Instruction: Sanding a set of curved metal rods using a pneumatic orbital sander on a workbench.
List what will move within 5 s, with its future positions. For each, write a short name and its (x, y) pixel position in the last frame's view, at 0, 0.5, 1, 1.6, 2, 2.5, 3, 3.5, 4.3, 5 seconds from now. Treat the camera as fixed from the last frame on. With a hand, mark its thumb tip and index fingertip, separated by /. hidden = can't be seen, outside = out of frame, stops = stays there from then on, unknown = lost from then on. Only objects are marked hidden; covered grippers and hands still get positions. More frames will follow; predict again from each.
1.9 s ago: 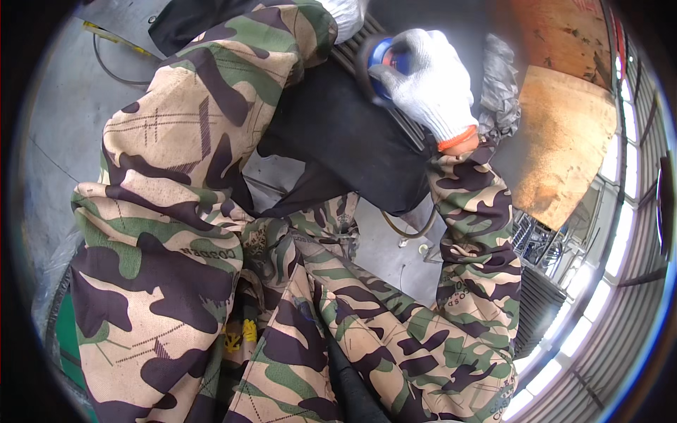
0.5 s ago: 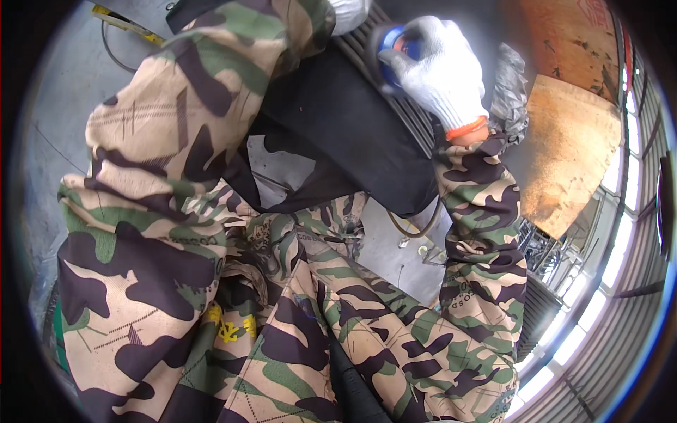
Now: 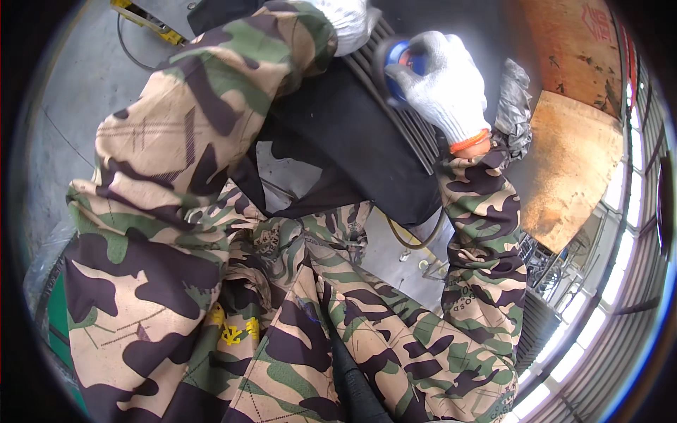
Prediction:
blue and orange pneumatic orbital sander: (401, 69) (406, 74) (406, 71) (406, 76) (421, 92) (431, 109) (438, 114) (438, 126) (429, 120) (439, 116)
bunch of metal rods: (379, 69) (383, 70) (383, 67) (384, 63) (391, 70) (393, 71) (390, 72) (373, 67) (363, 68) (391, 77)
left hand: (372, 8)/outside (381, 4)/outside outside (391, 3)/outside (388, 2)/outside outside outside outside outside (374, 12)/outside
right hand: (397, 64)/(417, 50) (404, 69)/(423, 54) (403, 68)/(422, 54) (401, 72)/(421, 57) (416, 91)/(436, 75) (427, 109)/(445, 96) (436, 109)/(458, 98) (440, 128)/(453, 119) (435, 121)/(443, 113) (442, 118)/(452, 113)

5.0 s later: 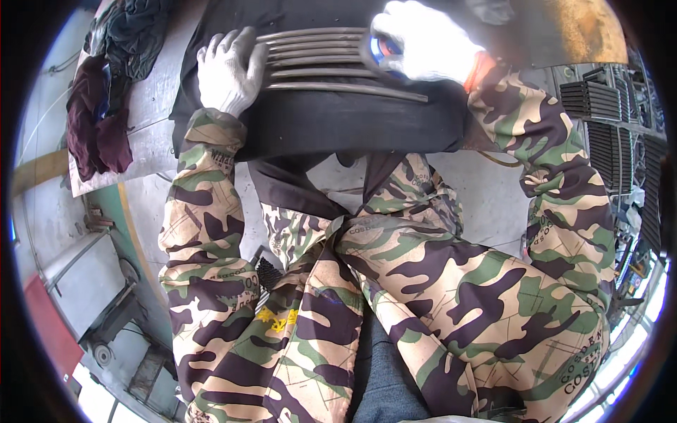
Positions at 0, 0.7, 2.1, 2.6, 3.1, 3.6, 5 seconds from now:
blue and orange pneumatic orbital sander: (382, 49) (355, 44) (324, 48) (308, 34) (304, 52) (300, 33) (296, 35)
bunch of metal rods: (328, 59) (318, 57) (304, 57) (312, 64) (294, 59) stops
left hand: (257, 44)/(248, 29) (255, 53)/(239, 34) (255, 45)/(243, 26) (257, 44)/(236, 27) stops
right hand: (385, 47)/(390, 33) (358, 42)/(363, 25) (326, 46)/(330, 30) (310, 29)/(314, 14) (302, 38)/(307, 24) (300, 36)/(293, 16) (291, 38)/(288, 14)

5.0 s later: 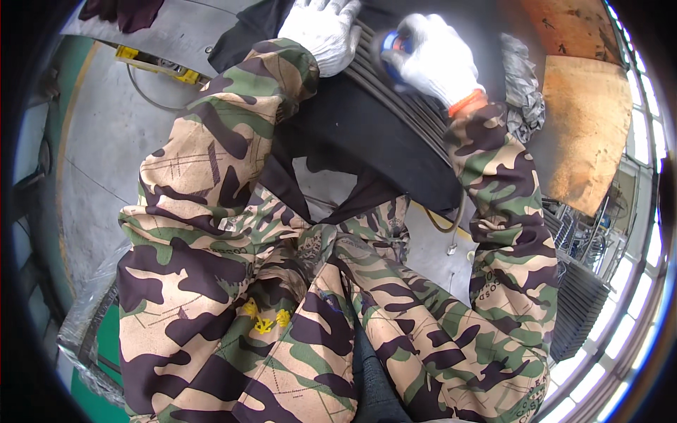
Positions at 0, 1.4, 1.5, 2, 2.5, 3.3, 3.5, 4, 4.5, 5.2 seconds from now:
blue and orange pneumatic orbital sander: (396, 53) (392, 57) (399, 56) (393, 63) (390, 63) (423, 87) (425, 85) (416, 89) (410, 91) (399, 83)
bunch of metal rods: (374, 70) (371, 72) (374, 74) (368, 69) (362, 66) (382, 84) (384, 83) (381, 83) (375, 80) (367, 72)
left hand: (355, 27)/outside (360, 20)/outside (358, 23)/outside (369, 5)/outside (364, 10)/outside (349, 19)/outside (354, 20)/outside (362, 23)/(355, 17) (364, 24)/outside (358, 27)/(361, 0)
right hand: (392, 52)/(404, 33) (394, 44)/(410, 38) (397, 45)/(412, 39) (399, 50)/(413, 47) (398, 49)/(411, 43) (427, 85)/(440, 72) (429, 85)/(440, 71) (424, 92)/(429, 71) (417, 94)/(425, 75) (406, 87)/(411, 60)

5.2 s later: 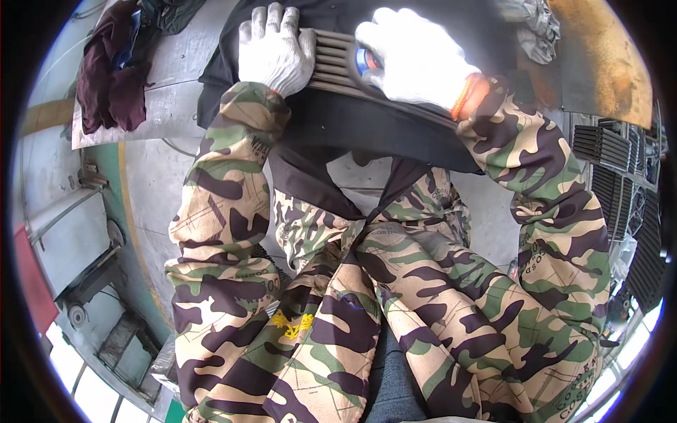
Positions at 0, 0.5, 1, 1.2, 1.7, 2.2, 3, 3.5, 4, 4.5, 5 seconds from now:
blue and orange pneumatic orbital sander: (367, 61) (359, 55) (361, 41) (364, 43) (384, 43) (365, 57) (369, 53) (379, 54) (410, 71) (421, 83) (412, 103)
bunch of metal rods: (343, 63) (338, 57) (359, 66) (365, 64) (377, 76) (362, 65) (369, 71) (371, 80) (371, 66) (360, 73) (352, 79)
left hand: (308, 31)/(294, 7) (312, 19)/outside (315, 24)/outside (315, 11)/outside (318, 36)/(290, 8) (320, 12)/outside (316, 21)/outside (310, 36)/(283, 10) (309, 17)/outside (288, 27)/(276, 13) (278, 36)/(259, 20)
right hand: (375, 61)/(365, 34) (364, 50)/(359, 26) (362, 37)/(364, 17) (366, 39)/(363, 17) (381, 44)/(380, 19) (366, 57)/(364, 35) (369, 55)/(368, 33) (380, 53)/(377, 31) (413, 71)/(414, 46) (432, 91)/(427, 66) (423, 103)/(416, 81)

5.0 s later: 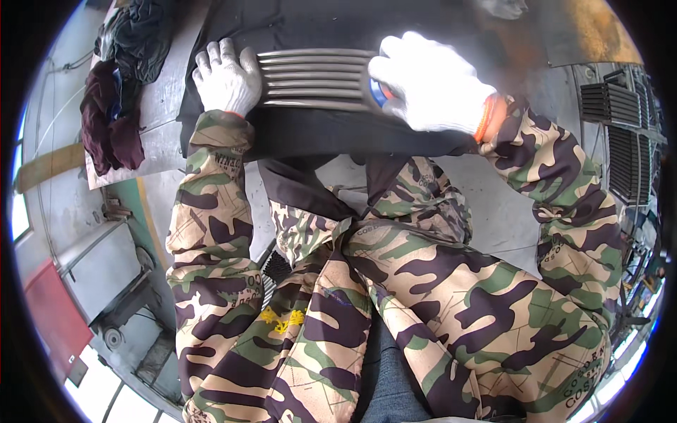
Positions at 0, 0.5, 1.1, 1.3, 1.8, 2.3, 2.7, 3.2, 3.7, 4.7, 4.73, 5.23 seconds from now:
blue and orange pneumatic orbital sander: (383, 91) (389, 76) (384, 65) (381, 52) (433, 7) (453, 7) (472, 7) stops
bunch of metal rods: (328, 79) (330, 78) (331, 82) (333, 81) (334, 86) (338, 90) (319, 86) (331, 73) (314, 93) (317, 148) (315, 149) (356, 57)
left hand: (248, 51)/(228, 39) (247, 51)/(227, 40) (248, 61)/(230, 49) (249, 63)/(232, 49) (283, 96)/(251, 52) (282, 115)/(262, 55) (286, 104)/(263, 56) (279, 101)/(271, 44) (283, 117)/(265, 79) (281, 172)/(278, 141) (278, 173)/(276, 141) (262, 110)/(232, 71)
right hand: (394, 89)/(383, 68) (402, 83)/(392, 59) (399, 66)/(382, 45) (391, 48)/(379, 30) outside outside (356, 103)/(356, 66) (363, 100)/(361, 53) (357, 109)/(353, 76) (362, 147)/(349, 128) (360, 149)/(346, 130) (422, 82)/(417, 62)

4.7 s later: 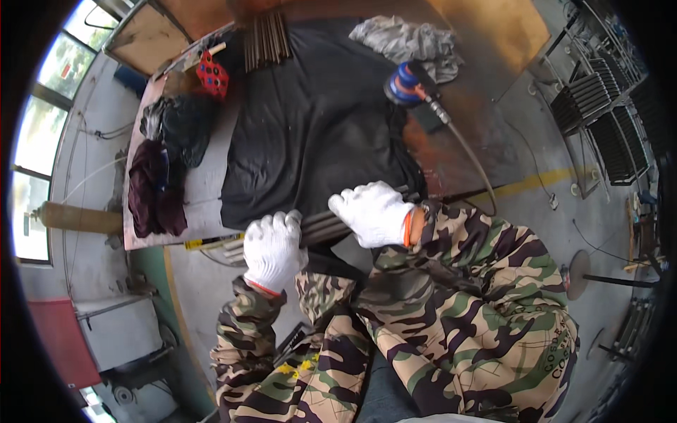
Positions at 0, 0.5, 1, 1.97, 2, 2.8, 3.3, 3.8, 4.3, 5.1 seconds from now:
bunch of metal rods: (317, 227) (343, 154) (387, 125) (400, 86) (400, 88) (325, 159) (319, 163) (317, 164) (317, 165) (317, 159)
large black cloth: (317, 127) (317, 127) (314, 145) (320, 132) stops
left hand: (292, 248)/(289, 223) (278, 202)/(253, 171) (261, 221)/(240, 191) (345, 190)/(316, 156) (339, 183)/(312, 155) (257, 190)/(259, 174) (290, 194)/(260, 159) (294, 194)/(258, 157) (295, 194)/(259, 156) (296, 181)/(259, 146)
right hand: (351, 225)/(339, 211) (396, 163)/(389, 148) (438, 169)/(433, 144) (339, 150)/(341, 137) (330, 159)/(330, 145) (318, 193)/(313, 188) (365, 155)/(362, 119) (365, 156)/(362, 113) (364, 157)/(361, 113) (358, 147)/(356, 107)

